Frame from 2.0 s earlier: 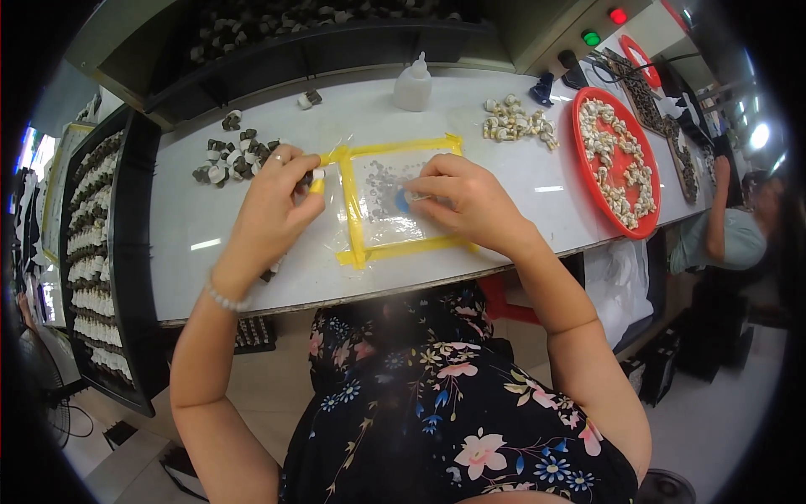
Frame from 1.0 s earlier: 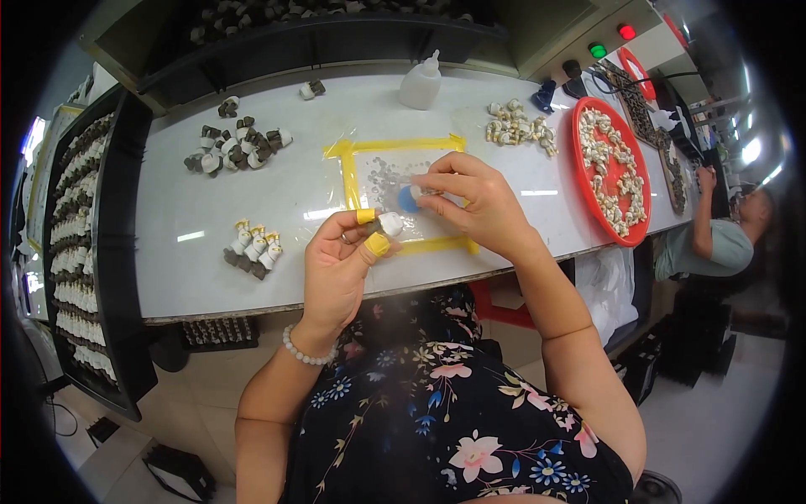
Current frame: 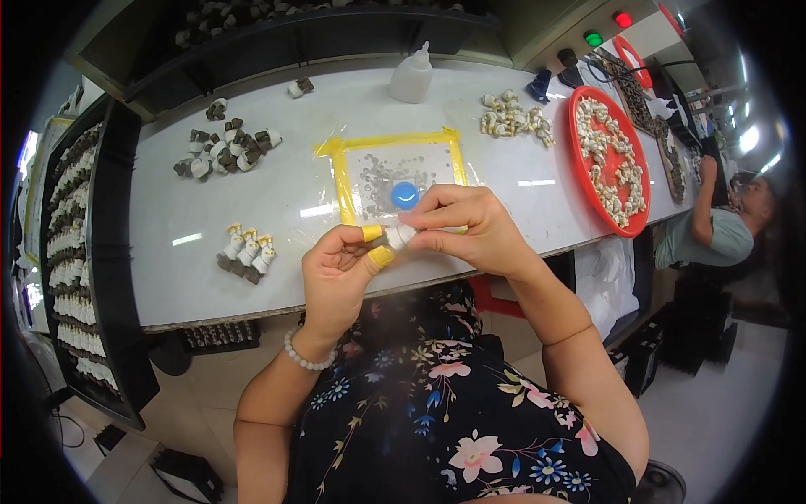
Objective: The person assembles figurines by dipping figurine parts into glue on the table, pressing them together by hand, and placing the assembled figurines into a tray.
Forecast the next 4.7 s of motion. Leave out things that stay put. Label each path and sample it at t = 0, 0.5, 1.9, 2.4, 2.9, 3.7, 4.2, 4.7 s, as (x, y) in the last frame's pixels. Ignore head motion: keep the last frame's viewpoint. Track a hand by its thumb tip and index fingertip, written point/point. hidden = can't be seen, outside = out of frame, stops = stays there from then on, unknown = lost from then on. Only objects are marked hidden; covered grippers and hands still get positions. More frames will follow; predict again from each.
group of assembled white figurines: (247, 255) (247, 255) (268, 250) (148, 327) (109, 373) (119, 375) hidden hidden
brown and white figurine base: (392, 238) (369, 259) hidden hidden hidden hidden hidden hidden
white and gold figurine top: (407, 232) (385, 249) hidden hidden hidden hidden hidden hidden
white and gold figurine top: hidden hidden (503, 152) (499, 150) (499, 146) (499, 144) (482, 169) (446, 203)
left hand: (381, 249)/(376, 233) (359, 277)/(352, 258) (297, 268)/(264, 236) (174, 338)/(134, 320) (119, 380)/(97, 369) (112, 389)/(101, 382) (194, 212)/(179, 183) (221, 237)/(219, 202)
right hand: (418, 246)/(405, 221) (465, 191)/(460, 173) (503, 161)/(507, 148) (500, 158)/(502, 146) (500, 154)/(503, 145) (502, 152)/(503, 141) (490, 178)/(489, 163) (462, 213)/(456, 199)

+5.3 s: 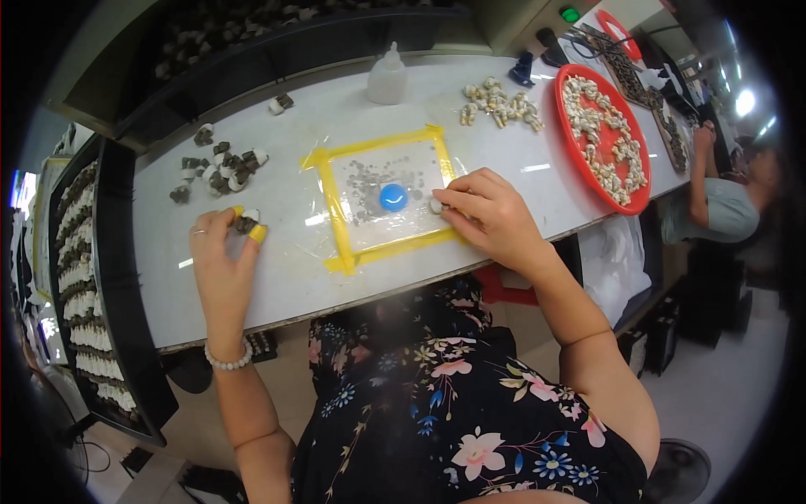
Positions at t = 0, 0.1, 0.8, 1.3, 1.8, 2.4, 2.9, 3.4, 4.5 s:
brown and white figurine base: (247, 220) (253, 217) (362, 236) (362, 230) (366, 234) (384, 241) (369, 246) (223, 272) (223, 272)
white and gold figurine top: (437, 204) (437, 203) (399, 195) (399, 199) (380, 226) (400, 232) (384, 237) (223, 251) (223, 251)
white and gold figurine top: hidden hidden hidden hidden hidden hidden hidden (507, 112) (400, 195)
left hand: (253, 237)/(234, 215) (256, 234)/(240, 211) (359, 253)/(352, 224) (360, 246)/(354, 222) (362, 246)/(357, 225) (370, 249)/(370, 230) (351, 258)/(344, 239) (233, 266)/(210, 251) (324, 240)/(315, 211)
right hand: (449, 211)/(441, 194) (451, 211)/(442, 194) (420, 204)/(404, 194) (418, 211)/(400, 187) (402, 233)/(382, 213) (414, 243)/(396, 221) (424, 229)/(411, 213) (505, 122)/(513, 109) (414, 202)/(403, 192)

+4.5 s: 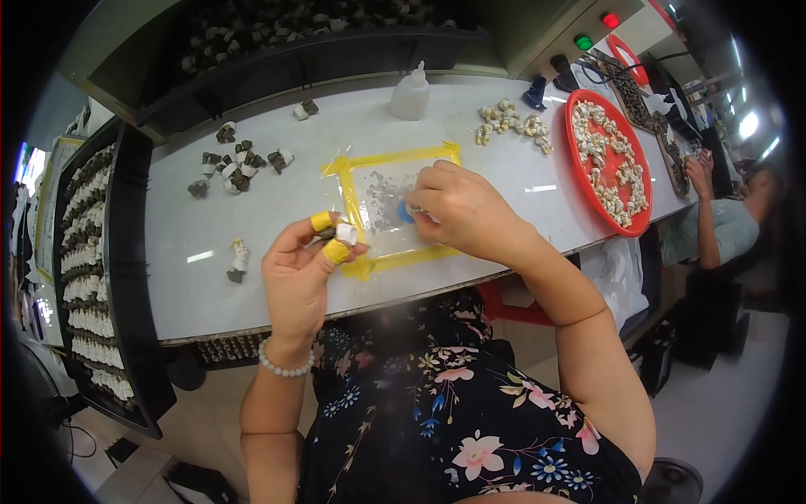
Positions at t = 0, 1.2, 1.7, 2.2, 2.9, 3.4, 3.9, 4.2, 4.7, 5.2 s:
brown and white figurine base: (340, 233) (388, 240) (260, 278) (248, 282) stops
white and gold figurine top: (413, 207) (403, 236) (263, 259) (255, 262) stops
brown and white figurine base: hidden hidden hidden (232, 180) (339, 239) (369, 255) (383, 240) (384, 243) (389, 251) (279, 293)
white and gold figurine top: hidden hidden (496, 129) (486, 150) (453, 187) (415, 206) (418, 210) (408, 230) (401, 243) (283, 273)
left hand: (340, 245)/(332, 215) (382, 257)/(378, 236) (271, 293)/(263, 280) (241, 195)/(230, 171) (321, 243)/(334, 226) (363, 262)/(360, 236) (376, 254)/(373, 231) (376, 256)/(374, 233) (384, 268)/(377, 251) (285, 307)/(271, 302)
right hand: (427, 214)/(416, 204) (421, 246)/(403, 228) (489, 136)/(498, 120) (484, 162)/(487, 145) (458, 200)/(454, 178) (425, 214)/(419, 202) (426, 219)/(414, 199) (417, 239)/(402, 217) (417, 254)/(400, 237) (498, 122)/(504, 106)

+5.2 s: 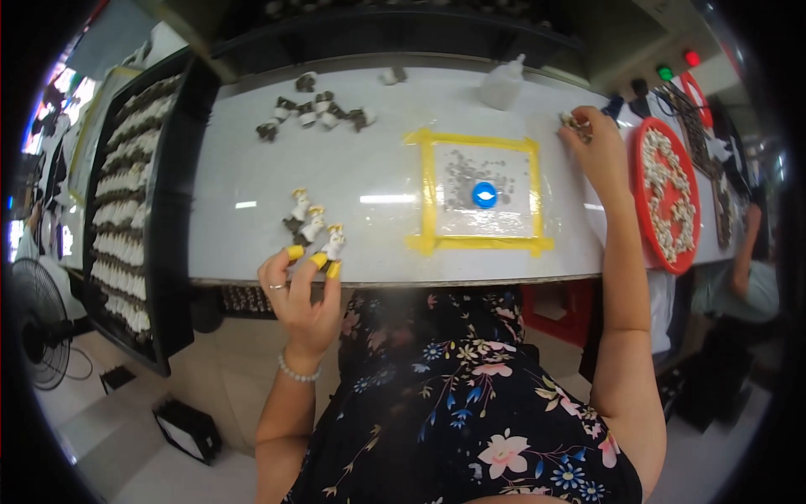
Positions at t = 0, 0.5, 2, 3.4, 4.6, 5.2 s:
brown and white figurine base: (296, 218) (296, 218) (296, 218) (296, 218) (293, 221) (327, 231)
brown and white figurine base: (306, 236) (306, 236) (306, 236) (306, 236) (306, 236) (332, 241)
brown and white figurine base: (329, 256) (317, 240) (317, 240) (317, 240) (317, 240) (340, 249)
white and gold figurine top: (336, 236) (326, 221) (326, 221) (326, 221) (326, 221) hidden
brown and white figurine base: (361, 118) (361, 118) (438, 229) (338, 254) (333, 249) (349, 253)
white and gold figurine top: (569, 122) (537, 185) (485, 196) (346, 236) (347, 232) hidden
left hand: (331, 270)/(319, 263) (312, 198)/(289, 168) (450, 245)/(441, 205) (346, 270)/(336, 260) (287, 231)/(281, 212) (353, 260)/(324, 222)
right hand: (570, 130)/(577, 115) (545, 192)/(542, 176) (494, 209)/(488, 184) (508, 233)/(504, 204) (522, 229)/(518, 202) (527, 227)/(522, 203)

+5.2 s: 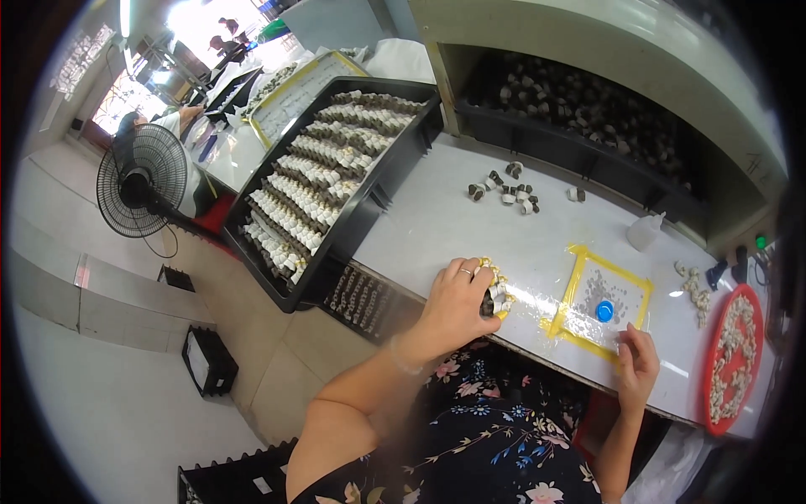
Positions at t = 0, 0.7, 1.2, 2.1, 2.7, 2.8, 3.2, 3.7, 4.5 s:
brown and white figurine base: (489, 283) (500, 271) (264, 227) (273, 242) hidden hidden hidden hidden hidden
brown and white figurine base: (492, 292) (504, 281) (270, 233) (280, 248) hidden hidden hidden hidden hidden
brown and white figurine base: (494, 301) (505, 290) (274, 238) (286, 255) hidden hidden hidden hidden hidden
brown and white figurine base: (494, 309) (507, 297) (279, 243) (293, 261) hidden hidden hidden hidden hidden
brown and white figurine base: (576, 194) (576, 194) (576, 194) (576, 194) (576, 194) (576, 194) (576, 194) (576, 194) (558, 244)
left hand: (494, 316)/(489, 277) (499, 304)/(505, 268) (285, 251)/(267, 221) (268, 241)/(263, 233) (259, 224)/(254, 219) (265, 219)/(259, 213) (466, 204)/(477, 171) (530, 191)/(525, 167) (545, 258)/(556, 241)
right hand: (623, 349)/(628, 328) (624, 345)/(629, 323) (626, 344)/(631, 322) (629, 342)/(632, 321) (629, 346)/(634, 323) (629, 346)/(634, 325) (654, 356)/(662, 336) (690, 331)/(699, 314) (659, 322)/(658, 303)

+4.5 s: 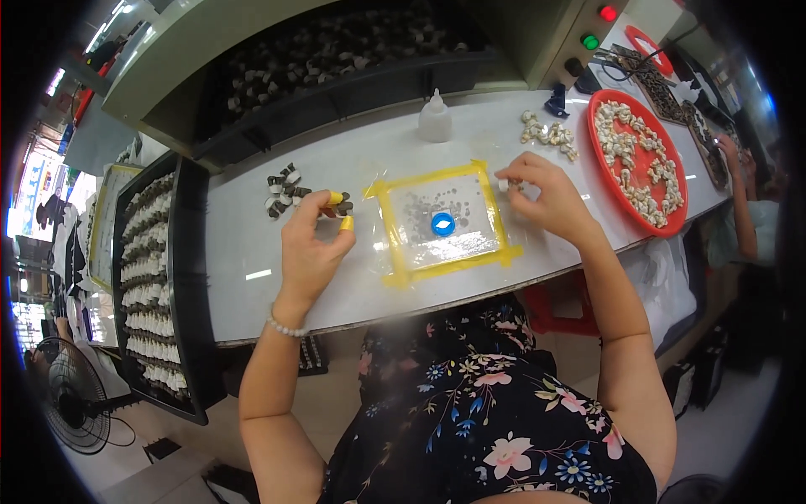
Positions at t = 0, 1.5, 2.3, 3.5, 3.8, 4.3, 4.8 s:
brown and white figurine base: (340, 208) (417, 257) (422, 266) (328, 277) (307, 279) stops
white and gold figurine top: (506, 185) (449, 225) (432, 259) (333, 261) (309, 262) stops
brown and white figurine base: hidden (310, 220) (310, 220) (337, 216) (385, 247) (426, 262) (394, 264)
white and gold figurine top: hidden hidden hidden (506, 217) (497, 208) (517, 212) (448, 220)
left hand: (347, 225)/(344, 204) (414, 270)/(411, 247) (418, 278)/(414, 261) (341, 229)/(339, 216) (397, 256)/(396, 225) (432, 268)/(434, 244) (396, 274)/(394, 245)
right hand: (519, 191)/(505, 174) (459, 234)/(440, 215) (447, 265)/(427, 247) (512, 217)/(505, 209) (507, 221)/(500, 202) (526, 220)/(518, 202) (458, 229)/(450, 214)

